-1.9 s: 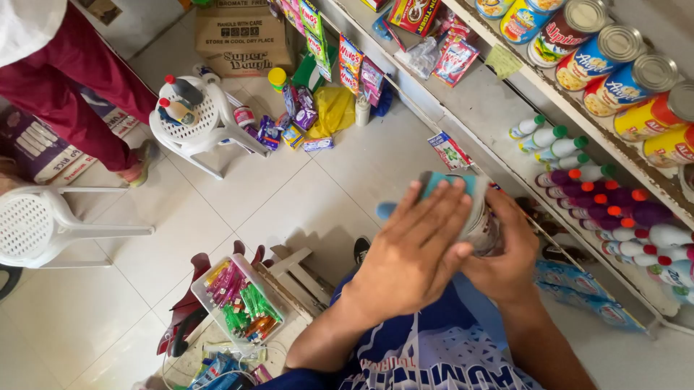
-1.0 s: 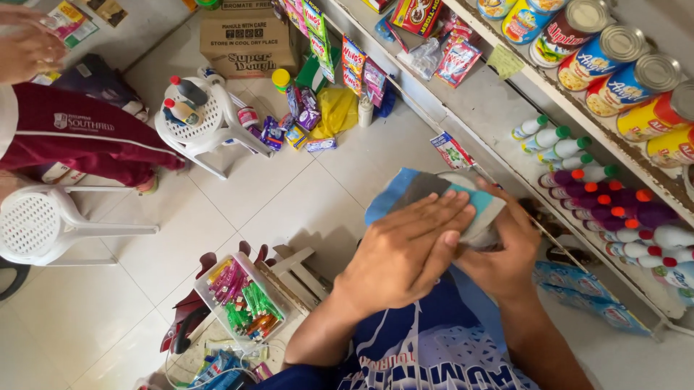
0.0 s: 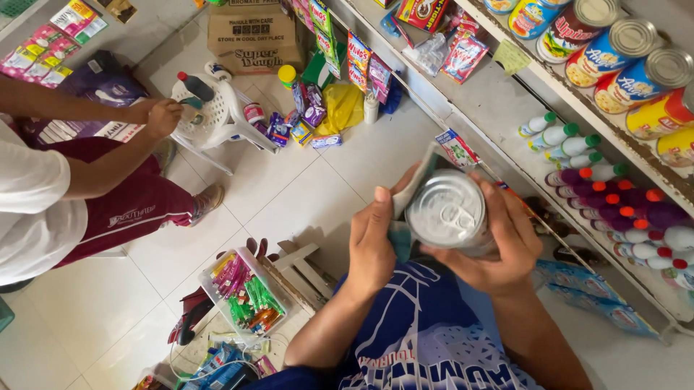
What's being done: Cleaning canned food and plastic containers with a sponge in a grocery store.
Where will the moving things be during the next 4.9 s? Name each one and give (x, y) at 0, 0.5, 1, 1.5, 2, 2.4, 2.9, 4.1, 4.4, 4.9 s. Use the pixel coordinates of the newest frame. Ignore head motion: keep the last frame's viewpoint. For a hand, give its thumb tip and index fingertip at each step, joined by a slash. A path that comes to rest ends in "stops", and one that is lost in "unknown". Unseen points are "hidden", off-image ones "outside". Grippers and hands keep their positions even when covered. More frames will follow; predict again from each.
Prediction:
white Uni-Pak mackerel can: (450, 212) (480, 209) (436, 240) (464, 209) (434, 228) (440, 230) (440, 224) (437, 232) (456, 195) (472, 166)
teal, gray and blue striped sponge cloth: (408, 206) (408, 222) (428, 190) (416, 214) (397, 229) (408, 198) (396, 216) (394, 240) (425, 227) (456, 197)
left hand: (382, 192)/(419, 169) (380, 197)/(423, 193) (386, 176)/(435, 166) (402, 196)/(428, 168) (398, 184)/(434, 150) (359, 220)/(433, 169) (380, 234)/(400, 164) (371, 210)/(428, 191) (415, 226)/(413, 156) (492, 215)/(416, 151)
right hand: (424, 242)/(483, 183) (446, 233)/(522, 183) (432, 256)/(447, 238) (455, 211)/(492, 197) (428, 237)/(457, 218) (410, 273)/(466, 201) (424, 268)/(467, 192) (419, 278)/(466, 200) (444, 244)/(485, 162) (508, 210)/(499, 126)

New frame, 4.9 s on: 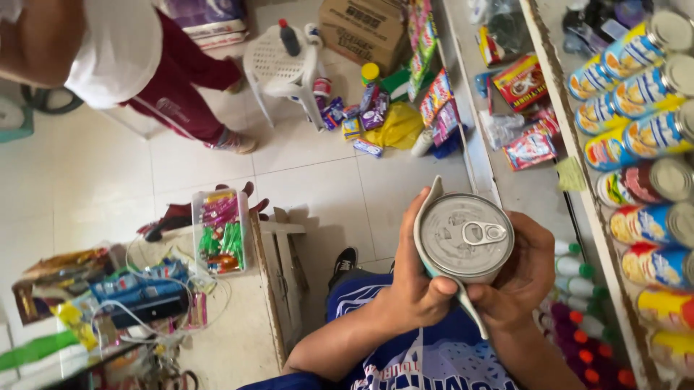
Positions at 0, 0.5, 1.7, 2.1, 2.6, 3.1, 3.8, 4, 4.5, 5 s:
white Uni-Pak mackerel can: (466, 238) (476, 239) (463, 241) (443, 260) (404, 253) (409, 272) (415, 284) (412, 277) (432, 258) (398, 233)
teal, gray and blue striped sponge cloth: (433, 252) (443, 261) (428, 231) (416, 233) (374, 224) (391, 229) (390, 245) (384, 246) (398, 237) (358, 207)
left hand: (451, 284)/(425, 195) (459, 284)/(423, 225) (456, 277)/(444, 196) (441, 290)/(442, 207) (385, 283)/(434, 215) (392, 304)/(444, 228) (402, 322)/(438, 238) (400, 319)/(436, 227) (419, 302)/(449, 212) (401, 287)/(416, 190)
right hand: (472, 293)/(510, 220) (486, 292)/(516, 215) (491, 267)/(478, 230) (464, 288)/(462, 248) (432, 274)/(436, 227) (419, 292)/(438, 241) (469, 297)/(442, 238) (431, 293)/(419, 251) (450, 285)/(439, 253) (382, 300)/(434, 228)

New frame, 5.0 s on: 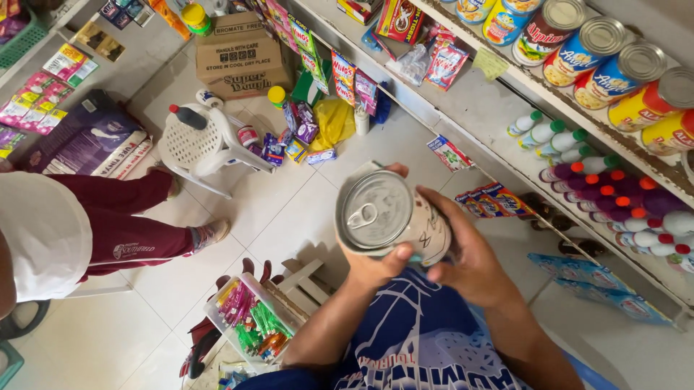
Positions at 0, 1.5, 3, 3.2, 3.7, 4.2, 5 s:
white Uni-Pak mackerel can: (395, 218) (394, 230) (423, 225) (419, 231) (405, 221) (415, 240) (411, 230)
teal, gray and blue striped sponge cloth: (347, 222) (344, 248) (390, 262) (393, 266) (381, 254) (385, 271) (385, 266)
left hand: (431, 260)/(383, 173) (415, 289)/(418, 198) (463, 285)/(418, 208) (446, 285)/(419, 210) (435, 261)/(384, 185) (435, 293)/(404, 177) (442, 273)/(391, 174)
right hand: (424, 282)/(420, 190) (431, 283)/(427, 214) (443, 272)/(448, 204) (477, 256)/(430, 211) (424, 275)/(440, 203) (470, 259)/(424, 210) (473, 260)/(441, 197)

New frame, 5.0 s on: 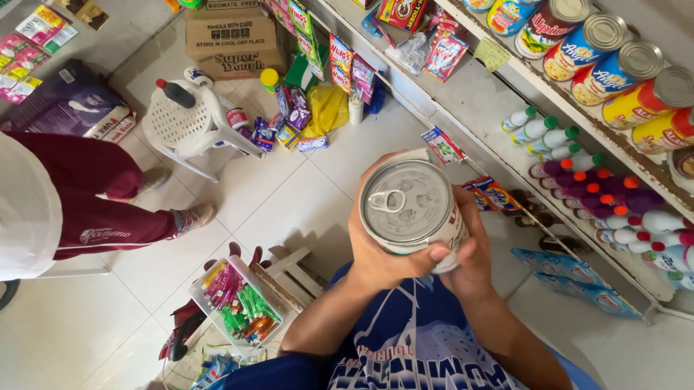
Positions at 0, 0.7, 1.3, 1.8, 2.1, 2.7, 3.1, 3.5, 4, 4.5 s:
white Uni-Pak mackerel can: (414, 213) (415, 202) (421, 203) (414, 188) (424, 187) (439, 194) (421, 214) (443, 204) (456, 209) (453, 215)
teal, gray and blue striped sponge cloth: (388, 248) (393, 231) (400, 229) (398, 205) (404, 205) (413, 198) (382, 196) (420, 200) (444, 206) (445, 213)
left hand: (447, 256)/(398, 155) (448, 232)/(393, 152) (454, 231)/(403, 153) (437, 200)/(401, 137) (444, 210)/(412, 136) (398, 166)/(422, 132) (352, 151)/(383, 131) (415, 183)/(414, 129) (455, 209)/(437, 142) (459, 214)/(436, 137)
right hand: (475, 246)/(442, 184) (475, 222)/(426, 193) (469, 233)/(441, 195) (456, 214)/(453, 171) (424, 238)/(438, 169) (478, 200)/(446, 171) (429, 234)/(432, 182) (439, 229)/(440, 182) (459, 222)/(453, 180) (481, 216)/(444, 179)

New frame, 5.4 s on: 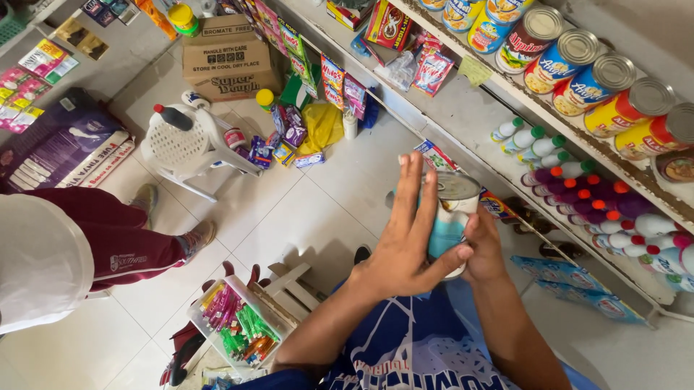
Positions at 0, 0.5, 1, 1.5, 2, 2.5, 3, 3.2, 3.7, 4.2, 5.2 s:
white Uni-Pak mackerel can: (451, 219) (461, 223) (456, 227) (462, 222) (460, 225) (469, 221) (504, 214) (467, 214) (486, 211) (472, 203) (470, 197)
teal, gray and blue striped sponge cloth: (442, 230) (449, 229) (447, 230) (447, 230) (450, 227) (453, 228) (440, 231) (411, 213) (419, 219) (408, 227) (375, 198)
left hand: (472, 248)/(435, 169) (477, 250)/(449, 182) (473, 242)/(439, 171) (474, 251)/(443, 175) (477, 244)/(446, 174) (483, 256)/(448, 170) (434, 214)/(443, 180) (395, 182)/(421, 180) (412, 190)/(430, 208) (390, 196)/(413, 202) (358, 204)/(379, 234)
right hand: (473, 218)/(446, 190) (492, 206)/(456, 189) (492, 205)/(456, 188) (490, 218)/(459, 199) (498, 204)/(451, 190) (481, 211)/(461, 192) (497, 259)/(543, 201) (423, 245)/(511, 178) (443, 225)/(544, 182) (435, 226)/(523, 178) (427, 213)/(501, 167)

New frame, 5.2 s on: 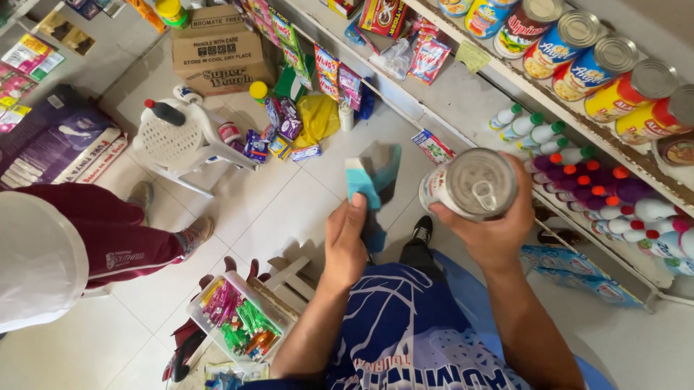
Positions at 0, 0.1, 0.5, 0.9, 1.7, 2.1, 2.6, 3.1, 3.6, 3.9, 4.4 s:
white Uni-Pak mackerel can: (468, 186) (450, 194) (443, 192) (444, 193) (454, 198) (450, 198) (454, 210) (460, 213) (459, 214) (458, 195) (463, 205)
teal, gray and blue striped sponge cloth: (371, 191) (406, 186) (455, 201) (453, 206) (457, 206) (457, 210) (447, 202) (454, 196) (455, 194) (461, 201) (466, 196)
left hand: (354, 197)/(376, 227) (404, 212)/(413, 218) (464, 242)/(466, 208) (454, 243)/(460, 213) (444, 241)/(452, 213) (452, 250)/(458, 219) (432, 239)/(436, 209) (442, 229)/(446, 199) (449, 229)/(452, 197) (444, 237)/(448, 208) (453, 231)/(456, 201)
right hand: (424, 204)/(499, 156) (409, 209)/(466, 162) (413, 219)/(455, 176) (418, 234)/(452, 189) (426, 220)/(462, 170) (431, 228)/(457, 191) (417, 228)/(449, 185) (423, 227)/(457, 179) (427, 226)/(447, 192) (426, 218)/(464, 167) (429, 232)/(473, 174)

